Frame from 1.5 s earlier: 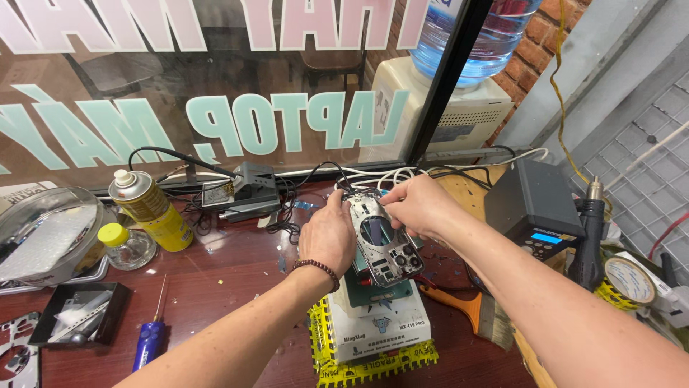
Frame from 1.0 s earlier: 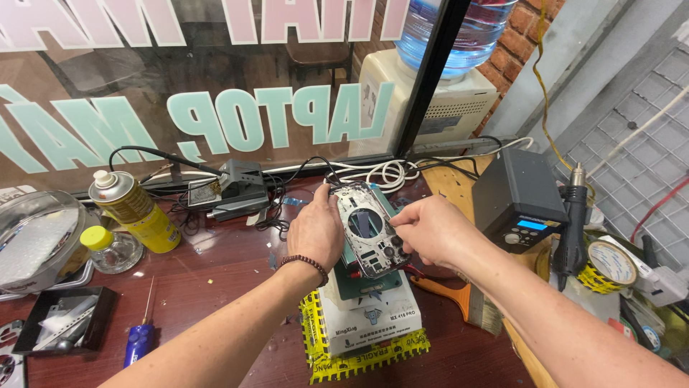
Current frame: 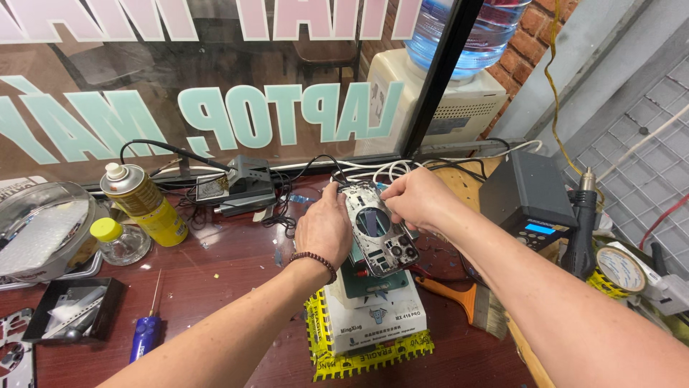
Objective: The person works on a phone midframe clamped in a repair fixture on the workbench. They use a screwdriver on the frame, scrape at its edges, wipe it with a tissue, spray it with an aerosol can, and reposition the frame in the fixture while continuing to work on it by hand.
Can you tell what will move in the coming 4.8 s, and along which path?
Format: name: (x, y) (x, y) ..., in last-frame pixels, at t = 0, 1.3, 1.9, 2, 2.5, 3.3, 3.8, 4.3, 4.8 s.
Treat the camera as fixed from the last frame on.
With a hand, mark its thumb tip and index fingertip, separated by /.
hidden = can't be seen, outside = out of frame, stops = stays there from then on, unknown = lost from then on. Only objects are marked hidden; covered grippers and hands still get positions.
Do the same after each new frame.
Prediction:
metal-handled scraper knife: hidden (405, 225) (377, 187) (377, 187) (373, 189) (385, 189) (412, 192) (449, 245) (440, 259)
left hand: (341, 195)/(333, 187) (341, 196)/(334, 188) (340, 198)/(334, 189) (340, 199)/(332, 189) (333, 202)/(325, 190) (328, 197)/(312, 181) (360, 182)/(355, 180) (346, 166)/(344, 162) (293, 205)/(289, 205)
right hand: (394, 205)/(381, 200) (384, 195)/(376, 191) (389, 191)/(378, 191) (391, 192)/(380, 192) (387, 190)/(376, 193) (382, 186)/(369, 190) (418, 196)/(406, 192) (429, 220)/(417, 210) (422, 238)/(417, 225)

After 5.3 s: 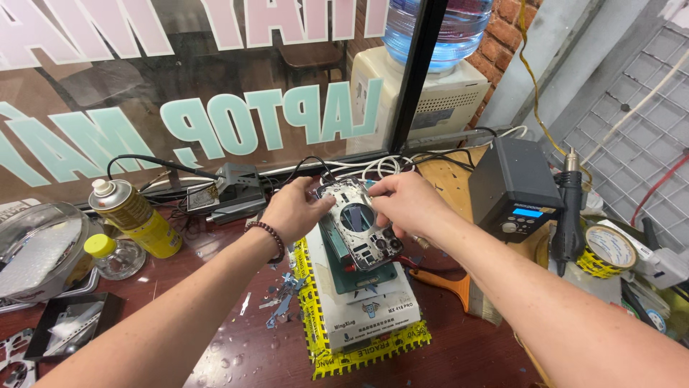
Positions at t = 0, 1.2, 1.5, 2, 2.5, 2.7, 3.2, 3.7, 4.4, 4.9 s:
silver phone midframe: (361, 223) (352, 217) (351, 214) (350, 212) (349, 213) (362, 231) (352, 216) stops
metal-handled scraper knife: (412, 236) (398, 253) (400, 256) hidden hidden hidden hidden hidden (411, 273) (406, 274)
left hand: (331, 202)/(312, 182) (347, 224)/(332, 192) (346, 224)/(331, 189) (345, 223)/(330, 188) (348, 221)/(330, 187) (348, 222)/(333, 188) (349, 222)/(331, 188) (348, 221)/(330, 186) (336, 213)/(327, 185) (333, 208)/(326, 183)
right hand: (378, 206)/(371, 195) (359, 217)/(349, 214) (357, 220)/(350, 217) (358, 223)/(353, 218) (353, 211)/(346, 209) (349, 203)/(343, 200) (366, 215)/(360, 210) (362, 212)/(357, 209) (374, 248)/(364, 244) (364, 239)/(354, 235)

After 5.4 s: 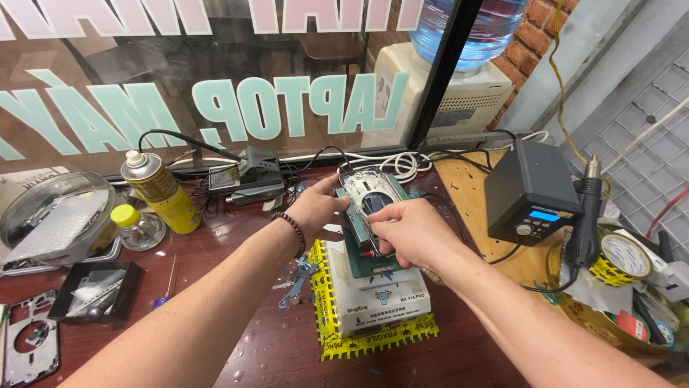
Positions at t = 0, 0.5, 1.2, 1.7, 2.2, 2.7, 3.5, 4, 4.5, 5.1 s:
silver phone midframe: (374, 200) (379, 224) (386, 230) (385, 232) (374, 204) (381, 209) (377, 209) stops
metal-handled scraper knife: (418, 265) hidden hidden hidden hidden (439, 286) (429, 275) (438, 282) (433, 274) (434, 271)
right hand: (373, 225)/(367, 223) (366, 207)/(356, 200) (362, 195)/(354, 189) (360, 200)/(353, 194) (374, 224)/(365, 219) (387, 249)/(381, 244) (391, 244)/(380, 236) (388, 243)/(381, 238) (387, 240)/(378, 233) (387, 239)/(378, 232)

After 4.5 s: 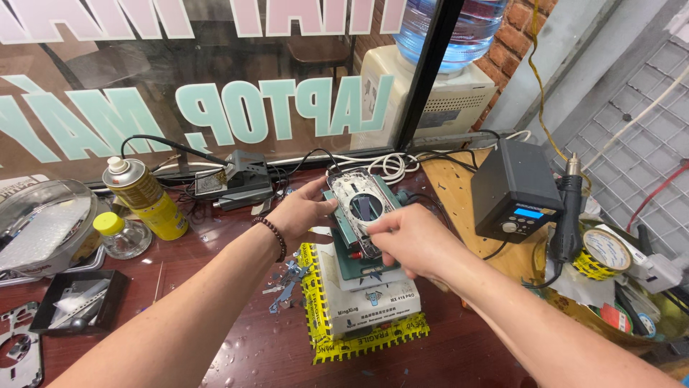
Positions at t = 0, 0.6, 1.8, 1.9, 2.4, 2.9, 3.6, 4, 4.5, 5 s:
silver phone midframe: (366, 209) (364, 208) (360, 205) (359, 205) (360, 207) (360, 211) (351, 220) (357, 224) stops
green clamp repair fixture: (357, 258) (357, 257) (366, 248) (366, 249) (370, 257) stops
metal-handled scraper knife: (422, 273) (423, 269) (419, 255) (420, 254) (444, 268) (455, 239) (407, 143) (402, 146) (386, 146) (402, 145)
left hand: (337, 202)/(335, 177) (338, 202)/(335, 178) (343, 234)/(334, 245) (338, 231)/(326, 246) (391, 228)/(337, 187) (381, 221)/(349, 186) (381, 271)/(331, 182) (387, 274)/(338, 185) stops
right hand: (377, 240)/(368, 234) (377, 239)/(367, 233) (406, 226)/(404, 227) (406, 226)/(405, 228) (414, 252)/(418, 261) (441, 215)/(440, 196) (391, 156)/(386, 163) (386, 165)/(382, 170) (375, 172)/(373, 175) (386, 165)/(380, 170)

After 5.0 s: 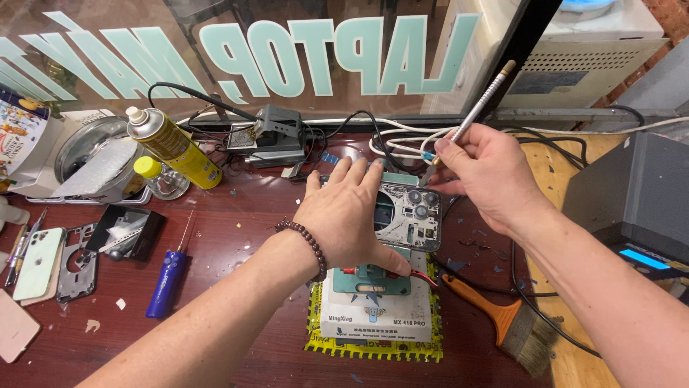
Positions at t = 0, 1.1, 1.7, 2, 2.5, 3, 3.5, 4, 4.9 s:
metal-handled scraper knife: (469, 121) (461, 113) (452, 114) (446, 112) (426, 124) (429, 110) (410, 118) (453, 116) (479, 123)
right hand: (440, 145)/(433, 149) (430, 147)/(428, 149) (425, 142)/(421, 147) (423, 147)/(420, 148) (414, 146)/(413, 155) (413, 142)/(413, 148) (401, 147)/(404, 156) (433, 138)/(428, 148) (449, 139)/(442, 146)

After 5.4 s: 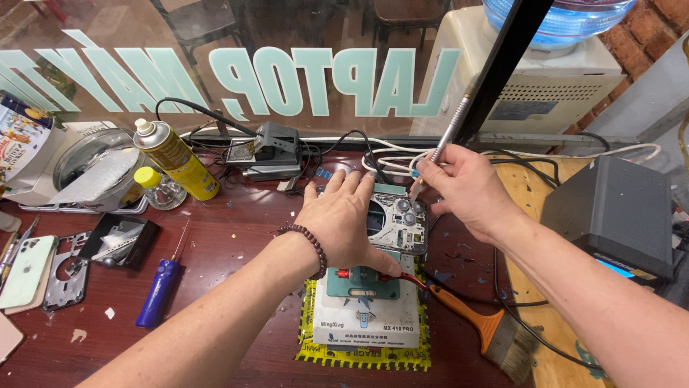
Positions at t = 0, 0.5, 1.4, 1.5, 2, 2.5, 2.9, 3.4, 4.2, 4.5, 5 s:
metal-handled scraper knife: (444, 141) (451, 137) (452, 144) (452, 143) (441, 149) (469, 124) (532, 145) (468, 252) (442, 303) (450, 289) (453, 287)
left hand: (393, 283)/(365, 175) (395, 283)/(365, 174) (393, 285)/(362, 176) (394, 283)/(364, 175) (394, 283)/(362, 175) (422, 181)/(414, 180) (368, 143)/(357, 165) (353, 169)/(343, 155) (428, 248)/(415, 174) (425, 252)/(409, 188) (429, 251)/(411, 186)
right hand: (421, 164)/(417, 166) (425, 160)/(423, 165) (431, 157)/(424, 165) (431, 155)/(424, 164) (427, 158)/(420, 166) (443, 143)/(436, 147) (494, 160)/(485, 157) (484, 226)/(463, 205) (440, 250)/(440, 231) (440, 238)/(429, 232) (443, 237)/(437, 225)

